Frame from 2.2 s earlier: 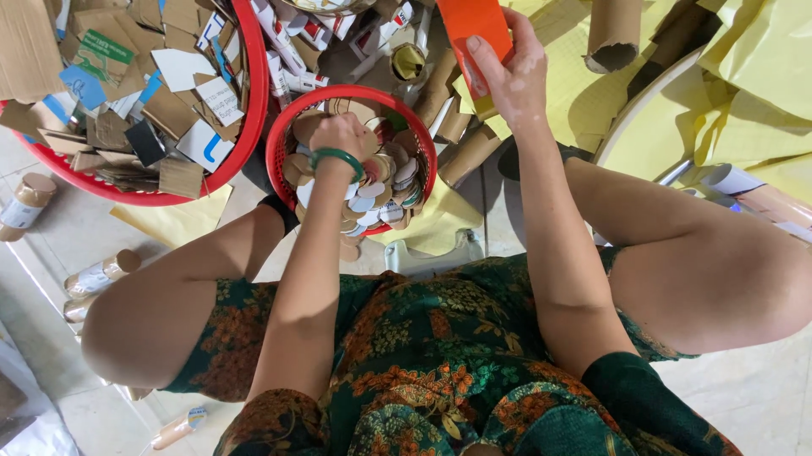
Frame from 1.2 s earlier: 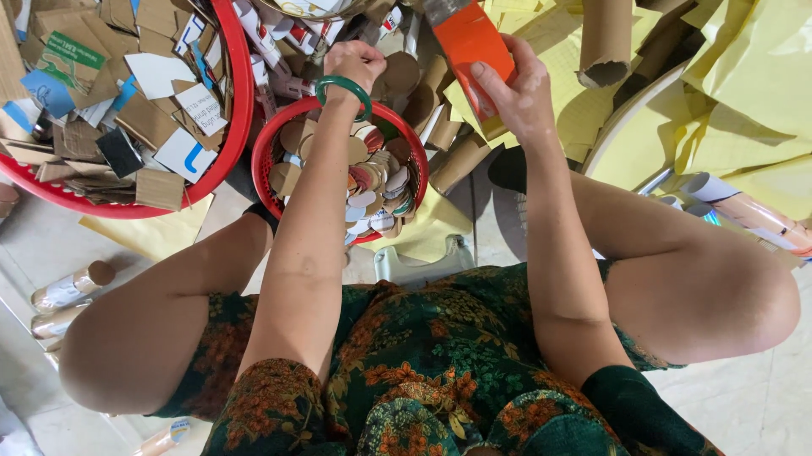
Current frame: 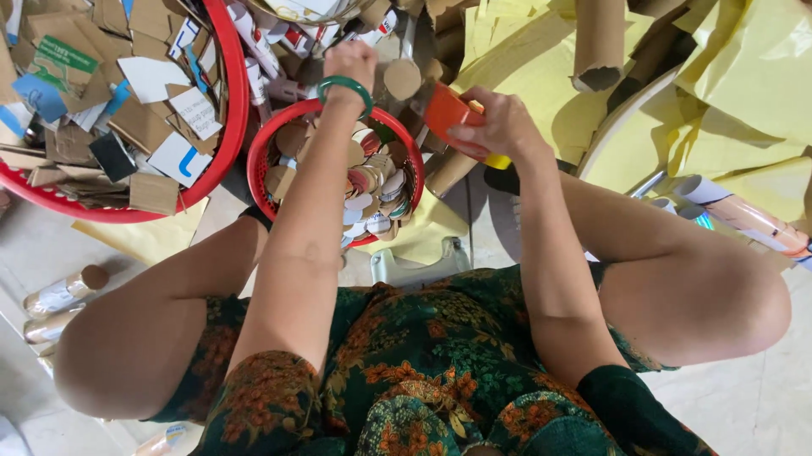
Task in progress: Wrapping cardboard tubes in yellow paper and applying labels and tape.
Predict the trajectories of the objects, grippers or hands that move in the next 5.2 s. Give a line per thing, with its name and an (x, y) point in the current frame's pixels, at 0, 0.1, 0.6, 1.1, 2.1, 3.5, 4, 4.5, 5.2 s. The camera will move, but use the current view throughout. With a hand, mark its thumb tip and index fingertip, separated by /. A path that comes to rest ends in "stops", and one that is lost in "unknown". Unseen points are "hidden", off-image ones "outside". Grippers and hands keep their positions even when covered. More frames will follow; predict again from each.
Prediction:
orange tape dispenser: (459, 122) (455, 117) (455, 112) (481, 98) (470, 109) (432, 183) stops
round cardboard cap: (402, 79) (400, 71) (407, 61) (394, 63) (410, 65) hidden hidden hidden hidden
taped cardboard tube: (402, 86) (402, 86) (407, 68) (393, 75) (409, 76) (357, 123) (350, 132) (346, 136) (346, 158)
left hand: (368, 56)/(373, 60) (379, 54)/(380, 55) (419, 82)/(395, 35) (382, 86)/(391, 22) (384, 44)/(380, 53) (356, 49)/(318, 41) (361, 87)/(360, 81) (345, 96)/(351, 80) (389, 139)/(323, 73)
right hand: (452, 137)/(465, 103) (447, 131)/(464, 95) (446, 121)/(464, 89) (479, 111)/(496, 74) (461, 118)/(480, 83) (382, 142)/(398, 91) (372, 175)/(386, 118) (382, 8)/(391, 8) (406, 55)/(410, 29)

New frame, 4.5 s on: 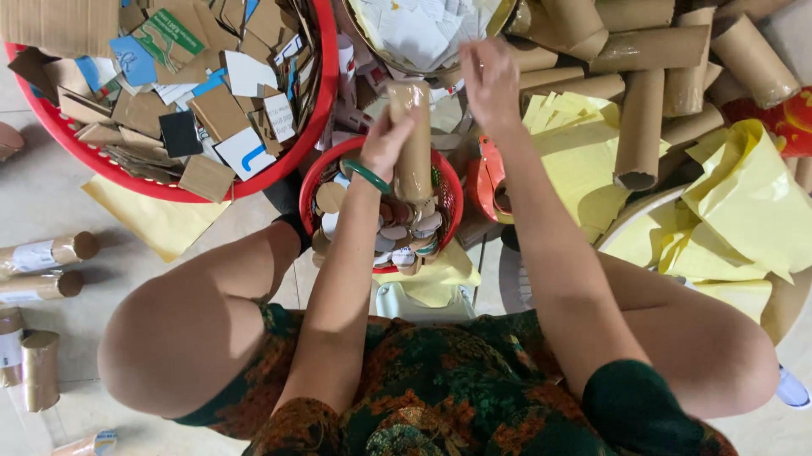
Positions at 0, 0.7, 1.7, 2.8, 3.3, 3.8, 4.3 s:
taped cardboard tube: (411, 142) (402, 160) (418, 190) (418, 190) (418, 190) (418, 190) (407, 166)
white shipping label: hidden (466, 65) (442, 97) (465, 145) (428, 84) (360, 62) (472, 110)
white label backing paper: hidden hidden hidden hidden (473, 130) (491, 208) (442, 225)
left hand: (408, 109)/(410, 98) (432, 157)/(390, 85) (455, 113)/(449, 83) (473, 138)/(471, 127) (394, 89)/(393, 81) (335, 68)/(340, 62) (439, 153)/(418, 134)
right hand: (462, 49)/(466, 52) (480, 91)/(489, 73) (478, 146)/(478, 150) (479, 136)/(481, 133) (496, 133)/(500, 130) (507, 177)/(504, 167) (493, 121)/(488, 113)

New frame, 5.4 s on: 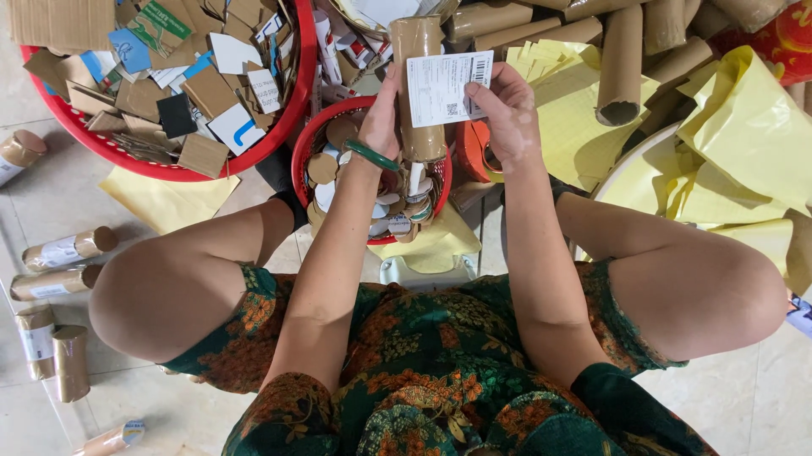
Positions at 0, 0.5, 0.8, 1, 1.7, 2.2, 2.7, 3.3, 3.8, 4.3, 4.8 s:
taped cardboard tube: (420, 89) (411, 84) (413, 85) (413, 85) (403, 90) (433, 99) (441, 94) (445, 99) (446, 120) (432, 125) (406, 43)
white shipping label: (448, 87) (443, 87) (442, 88) (441, 89) (434, 95) (432, 109) (443, 104) (448, 108) (437, 127) (421, 110) (413, 59)
left hand: (391, 66)/(424, 60) (400, 69)/(404, 58) (399, 69)/(407, 58) (399, 68)/(407, 60) (393, 64)/(390, 53) (394, 65)/(441, 76) (422, 73)/(449, 80) (439, 75)/(430, 75) (460, 127)/(457, 108) (456, 106)/(438, 82) (454, 78)/(454, 63)
right hand: (471, 86)/(473, 77) (464, 89)/(469, 79) (463, 89)/(468, 78) (462, 88)/(466, 78) (462, 75)/(465, 86) (448, 98)/(463, 80) (455, 84)/(466, 70) (472, 76)/(484, 82) (452, 101)/(466, 56) (456, 79)/(447, 57) (464, 79)/(466, 67)

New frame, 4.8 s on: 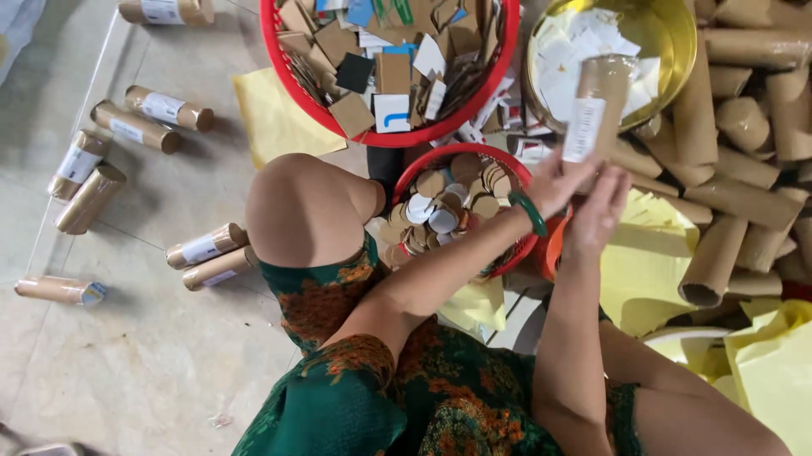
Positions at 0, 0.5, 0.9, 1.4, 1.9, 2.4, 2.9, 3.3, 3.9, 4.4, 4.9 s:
taped cardboard tube: (596, 114) (482, 67) (222, 24) (209, 48) stops
white shipping label: (584, 128) (479, 70) (220, 16) (213, 53) stops
rolled Vietnam flag stickers: hidden hidden hidden hidden (539, 139) (539, 139) (559, 139) (589, 147) (535, 184) (548, 140) (539, 147)
left hand: (592, 162)/(591, 150) (521, 105)/(509, 100) (578, 124)/(534, 68) (520, 111)/(513, 89) (481, 97)/(482, 88) (498, 109)/(500, 100) (551, 149)/(562, 115) (557, 179)/(571, 133) (513, 206)/(530, 172) (539, 170)/(542, 135) (534, 174)/(539, 143)
right hand: (605, 168)/(605, 159) (614, 172)/(606, 166) (613, 178)/(608, 172) (595, 172)/(588, 166) (570, 167)/(564, 163) (534, 154)/(555, 152) (564, 160)/(572, 165) (597, 173)/(611, 170) (601, 180)/(612, 185) (564, 178)/(582, 162) (617, 162)/(627, 165)

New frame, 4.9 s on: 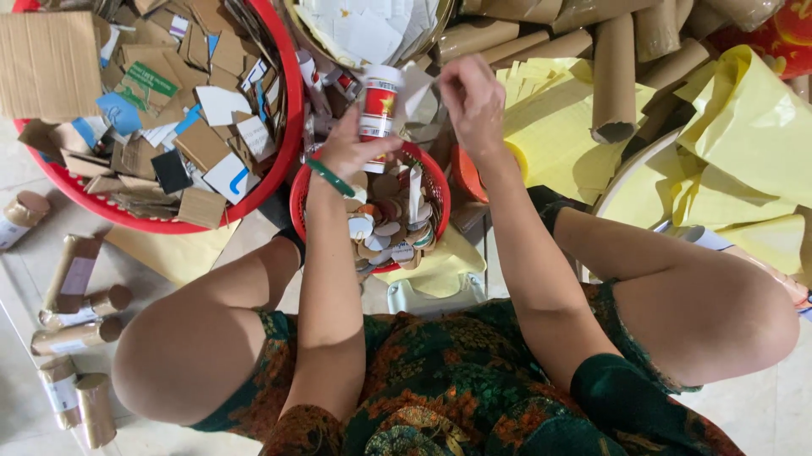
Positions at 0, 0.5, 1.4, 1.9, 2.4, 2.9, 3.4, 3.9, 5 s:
rolled Vietnam flag stickers: (378, 117) (330, 95) (388, 107) (361, 94) (310, 99) (368, 117) (407, 118) (431, 124) (391, 98)
open brown cardboard tube: hidden hidden hidden outside (356, 160) (377, 193) stops
yellow paper sheet: hidden hidden hidden hidden hidden (532, 99) (535, 101) (537, 98) (455, 82)
left hand: (393, 142)/(379, 111) (350, 103)/(338, 93) (394, 116)/(391, 96) (338, 79)/(366, 76) (291, 95)/(311, 86) (360, 112)/(364, 99) (400, 113)/(405, 100) (430, 126)/(429, 107) (387, 100)/(391, 85)
right hand: (438, 80)/(445, 77) (452, 33)/(451, 28) outside outside (376, 216)/(352, 196) (509, 90)/(542, 61) (543, 93)/(543, 84) (538, 98)/(535, 101) (553, 59)/(553, 66)

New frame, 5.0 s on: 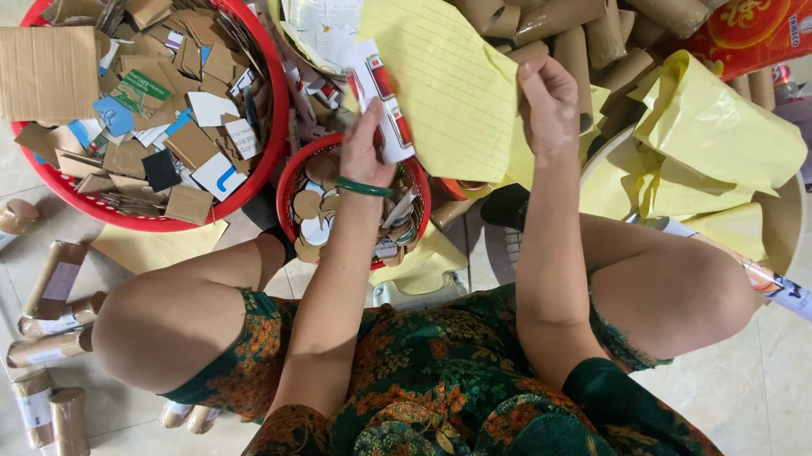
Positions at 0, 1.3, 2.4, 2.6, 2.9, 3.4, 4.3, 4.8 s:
rolled Vietnam flag stickers: (381, 101) (327, 103) (324, 98) (315, 94) (298, 90) (300, 103) (395, 134) (411, 128)
yellow paper sheet: (440, 86) (391, 98) (396, 95) (390, 98) (383, 56) (365, 61) (369, 141) (377, 147)
left hand: (377, 102)/(381, 89) (331, 114)/(323, 87) (329, 105)/(325, 89) (323, 103)/(317, 87) (310, 95)/(306, 79) (293, 101)/(299, 86) (398, 141)/(384, 120) (416, 138)/(399, 103)
right hand: (530, 64)/(530, 70) (449, 125)/(441, 96) (455, 85)/(468, 78) (458, 98)/(462, 77) (487, 55)/(471, 36) (434, 106)/(433, 107) (446, 123)/(416, 125) (427, 131)/(401, 124)

